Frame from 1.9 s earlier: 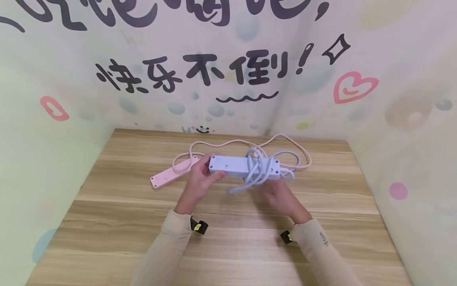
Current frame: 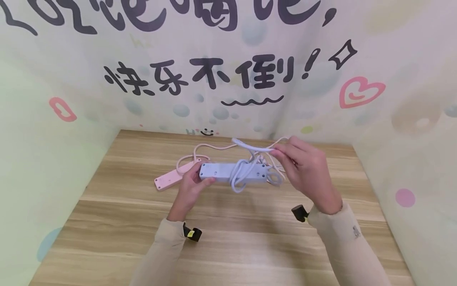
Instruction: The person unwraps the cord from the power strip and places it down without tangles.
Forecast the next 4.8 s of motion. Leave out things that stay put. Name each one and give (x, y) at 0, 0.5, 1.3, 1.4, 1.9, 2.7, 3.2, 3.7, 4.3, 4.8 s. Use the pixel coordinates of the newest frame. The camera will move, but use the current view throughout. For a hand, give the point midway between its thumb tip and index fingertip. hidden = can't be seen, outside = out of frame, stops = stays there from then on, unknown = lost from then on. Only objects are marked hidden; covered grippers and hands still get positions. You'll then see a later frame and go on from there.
light blue power strip with cord: (234, 172) (233, 175) (226, 169) (226, 169) (225, 167) (223, 166) (225, 174) (222, 179) (211, 168) (210, 166)
left hand: (212, 171) (212, 172) (206, 168) (206, 168) (207, 167) (204, 168) (205, 173) (202, 175) (193, 169) (192, 167)
right hand: (270, 152) (282, 137) (274, 167) (273, 171) (267, 192) (272, 197) (289, 124) (299, 115) (301, 143) (317, 168)

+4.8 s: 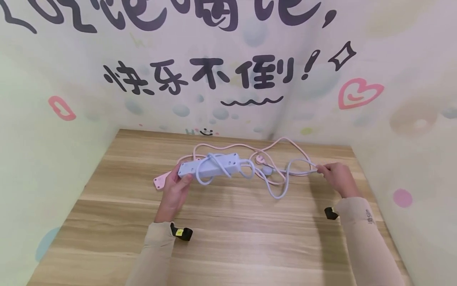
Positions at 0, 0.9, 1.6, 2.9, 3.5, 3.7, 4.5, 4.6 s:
right hand: (316, 169) (304, 170) (258, 166) (243, 193) (247, 164) (250, 147) (260, 150) (259, 158)

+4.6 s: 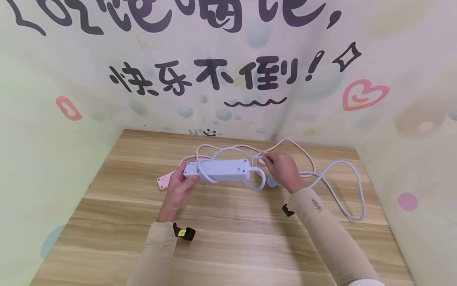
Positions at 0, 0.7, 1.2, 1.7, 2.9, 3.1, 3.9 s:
light blue power strip with cord: (217, 170) (211, 163) (207, 158) (208, 158) (198, 159) (191, 156) (190, 165)
left hand: (198, 168) (193, 164) (190, 162) (191, 163) (181, 163) (176, 163) (179, 174)
right hand: (262, 159) (254, 192) (245, 218) (243, 207) (280, 147) (283, 153) (286, 167)

